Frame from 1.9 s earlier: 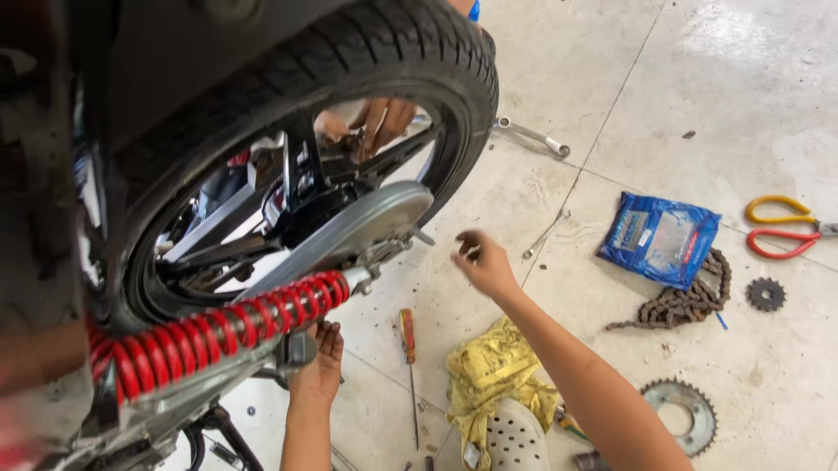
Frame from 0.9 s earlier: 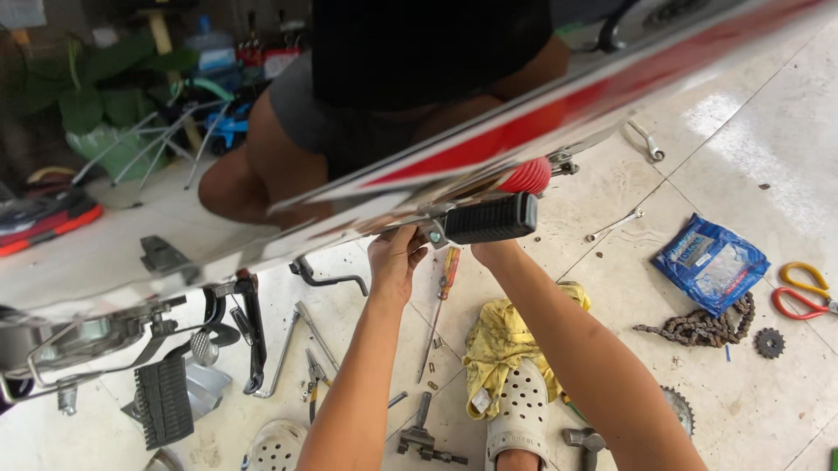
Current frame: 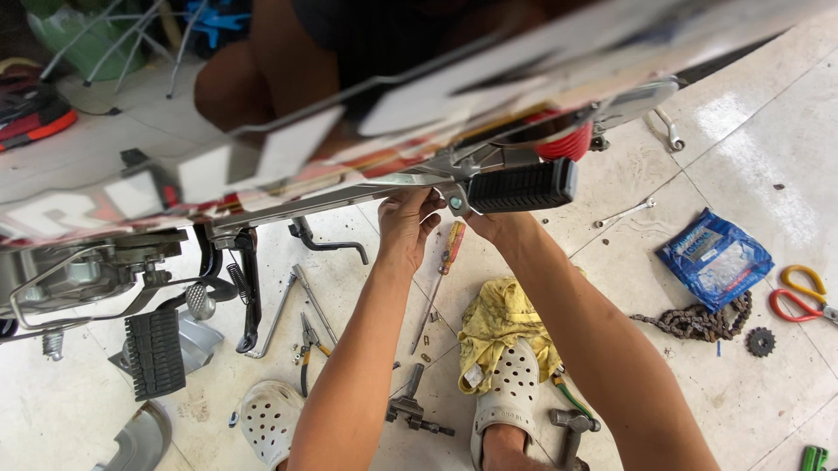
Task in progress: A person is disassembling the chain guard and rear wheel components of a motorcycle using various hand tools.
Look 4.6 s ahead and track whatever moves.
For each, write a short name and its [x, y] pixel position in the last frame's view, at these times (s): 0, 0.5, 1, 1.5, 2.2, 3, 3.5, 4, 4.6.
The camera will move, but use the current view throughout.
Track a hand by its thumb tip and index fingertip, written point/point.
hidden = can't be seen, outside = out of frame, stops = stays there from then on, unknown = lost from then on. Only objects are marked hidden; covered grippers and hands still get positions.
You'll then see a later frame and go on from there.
black drive chain: hidden hidden [355, 226] [302, 240] [302, 236] [296, 238] [293, 236] stops
left hand: [437, 185]/[431, 194] [441, 181]/[434, 194] [424, 230]/[421, 240] [441, 183]/[434, 163] [455, 182]/[430, 154] [449, 184]/[437, 169] stops
right hand: [523, 266]/[526, 265] [472, 184]/[477, 187] [462, 173]/[471, 177] [453, 175]/[463, 176] [434, 466]/[449, 436] [452, 435]/[458, 435] [455, 432]/[451, 423] [458, 426]/[460, 430] [456, 430]/[460, 435]

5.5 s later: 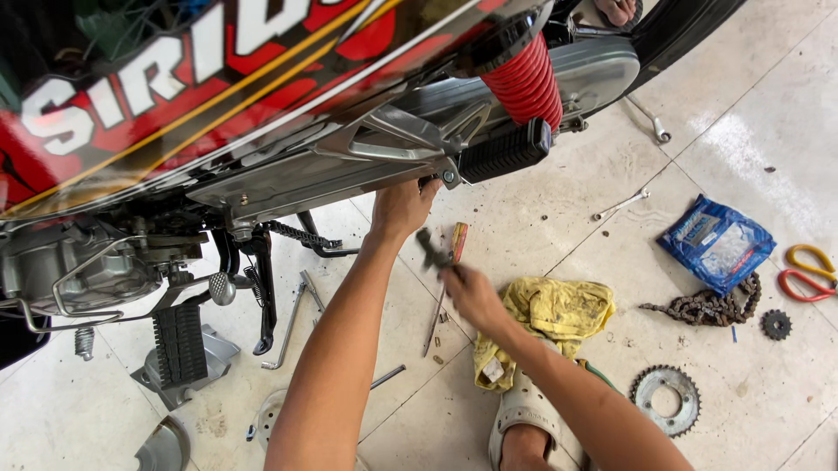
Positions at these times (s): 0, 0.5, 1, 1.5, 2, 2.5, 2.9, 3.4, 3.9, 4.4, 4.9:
chain breaker tool: [436, 255] [454, 202] [453, 204] [457, 211] [458, 210] [465, 208] [454, 201] [459, 206] stops
right hand: [442, 280]/[439, 296] [455, 205]/[446, 217] [454, 207]/[445, 219] [469, 204]/[452, 232] [469, 203]/[447, 234] [455, 207]/[465, 222] [454, 210]/[465, 222] [455, 207]/[464, 227] [452, 210]/[466, 224] [450, 209]/[464, 221] [478, 202]/[453, 233]

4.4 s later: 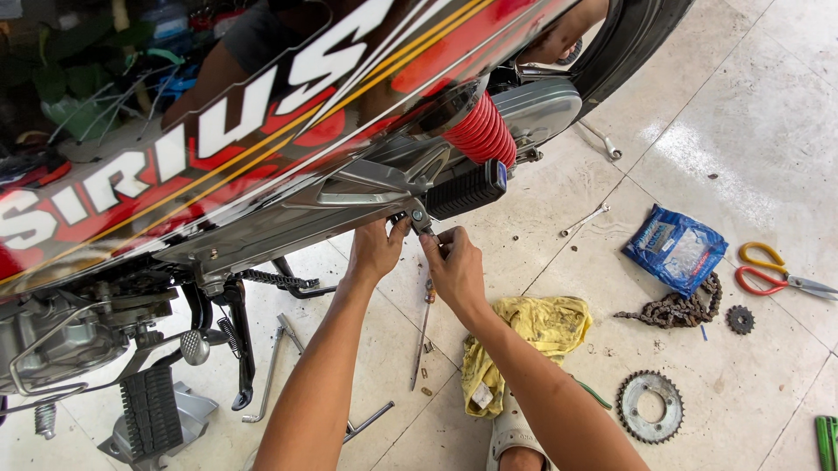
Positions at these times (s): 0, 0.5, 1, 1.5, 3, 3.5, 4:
black drive chain: [275, 279] [279, 280] [305, 289] [510, 162] stops
chain breaker tool: [432, 239] [428, 239] [430, 220] [489, 197] stops
yellow rag: [530, 334] [530, 334] [512, 338] [516, 338] hidden hidden [430, 430]
left hand: [412, 220]/[402, 204] [412, 218]/[402, 201] [427, 222]/[415, 210] [506, 316]/[510, 288] unknown
right hand: [422, 242]/[437, 251] [449, 233]/[428, 264] [528, 358]/[532, 340] [547, 356]/[553, 310] outside outside outside

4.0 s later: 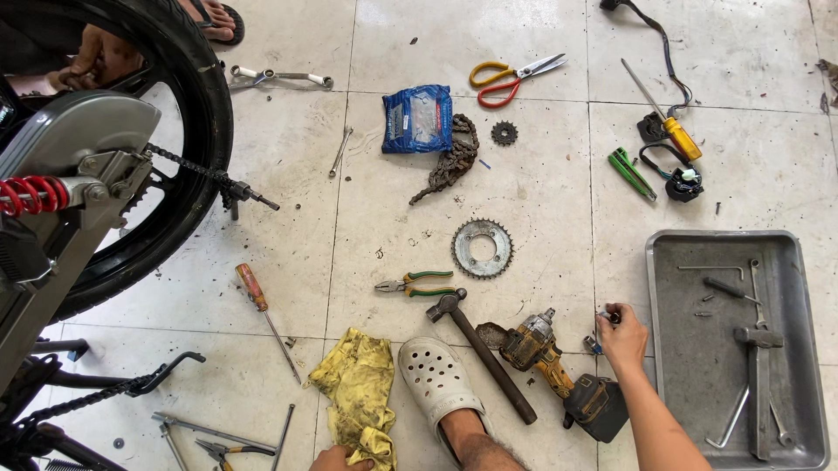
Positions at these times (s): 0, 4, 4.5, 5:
yellow rag: [356, 392] [366, 356] [344, 329] [344, 329]
small steel wrench: hidden [614, 278] [369, 251] [320, 209]
steel socket: [613, 315] hidden [585, 305] [585, 305]
left hand: [382, 461]/outside [326, 372]/[326, 346] [257, 228]/[229, 211] [263, 204]/[241, 204]
right hand: [597, 317]/[606, 310] [620, 259]/[604, 269] [364, 266]/[382, 271] [289, 233]/[313, 227]

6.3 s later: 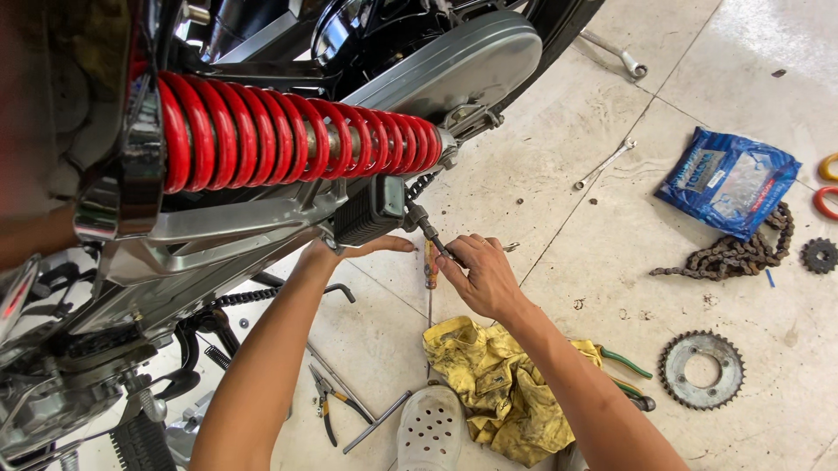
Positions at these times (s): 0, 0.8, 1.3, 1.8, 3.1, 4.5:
black drive chain: [420, 184] [254, 289] [414, 187] [421, 184] hidden [468, 180]
chain breaker tool: [419, 220] [428, 238] [420, 232] [425, 224] [414, 262] [422, 230]
small steel wrench: [484, 256] [468, 249] [436, 286] [472, 259] [426, 292] [470, 294]
left hand: [418, 249]/[405, 205] [421, 244]/[419, 235] [425, 253]/[432, 246] [440, 238]/[406, 206] [399, 210]/[428, 230] [445, 249]/[390, 225]
right hand: [435, 265]/[447, 270] [484, 284]/[480, 226] [446, 284]/[427, 304] [434, 331]/[406, 304] [399, 292]/[409, 304] [427, 358]/[404, 318]

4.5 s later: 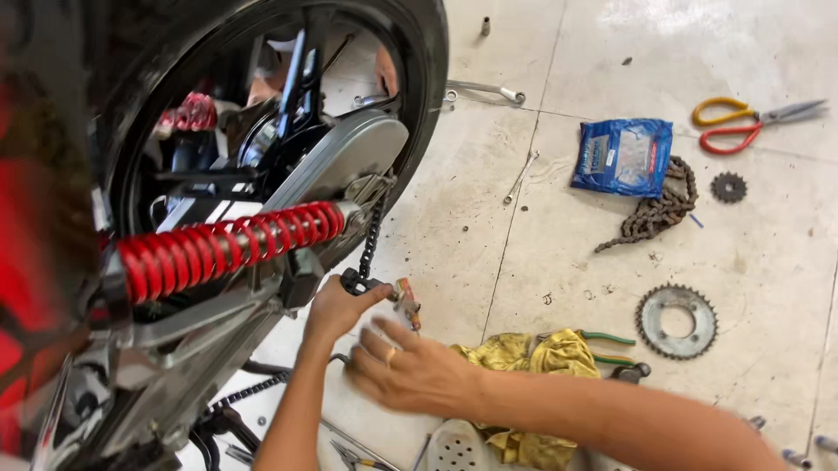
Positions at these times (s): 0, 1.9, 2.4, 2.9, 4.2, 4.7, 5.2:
black drive chain: [373, 235] [369, 257] [366, 241] [365, 253] [376, 241] [378, 232] [389, 230]
chain breaker tool: [367, 284] [373, 300] [365, 301] [363, 297] [375, 293] [377, 281] [386, 275]
small steel wrench: [411, 321] [419, 286] [406, 352] [425, 275] hidden [435, 278] [429, 263]
left hand: [390, 293]/[348, 290] [398, 311]/[368, 290] [387, 312]/[362, 301] [391, 306]/[361, 292] [402, 305]/[372, 293] [411, 292]/[375, 283] [409, 289]/[379, 288]
right hand: [393, 385]/[364, 358] [433, 340]/[410, 299] [402, 408]/[396, 384] [427, 307]/[409, 306] [430, 263]/[404, 279] [419, 278]/[437, 278] [403, 318]/[386, 309]

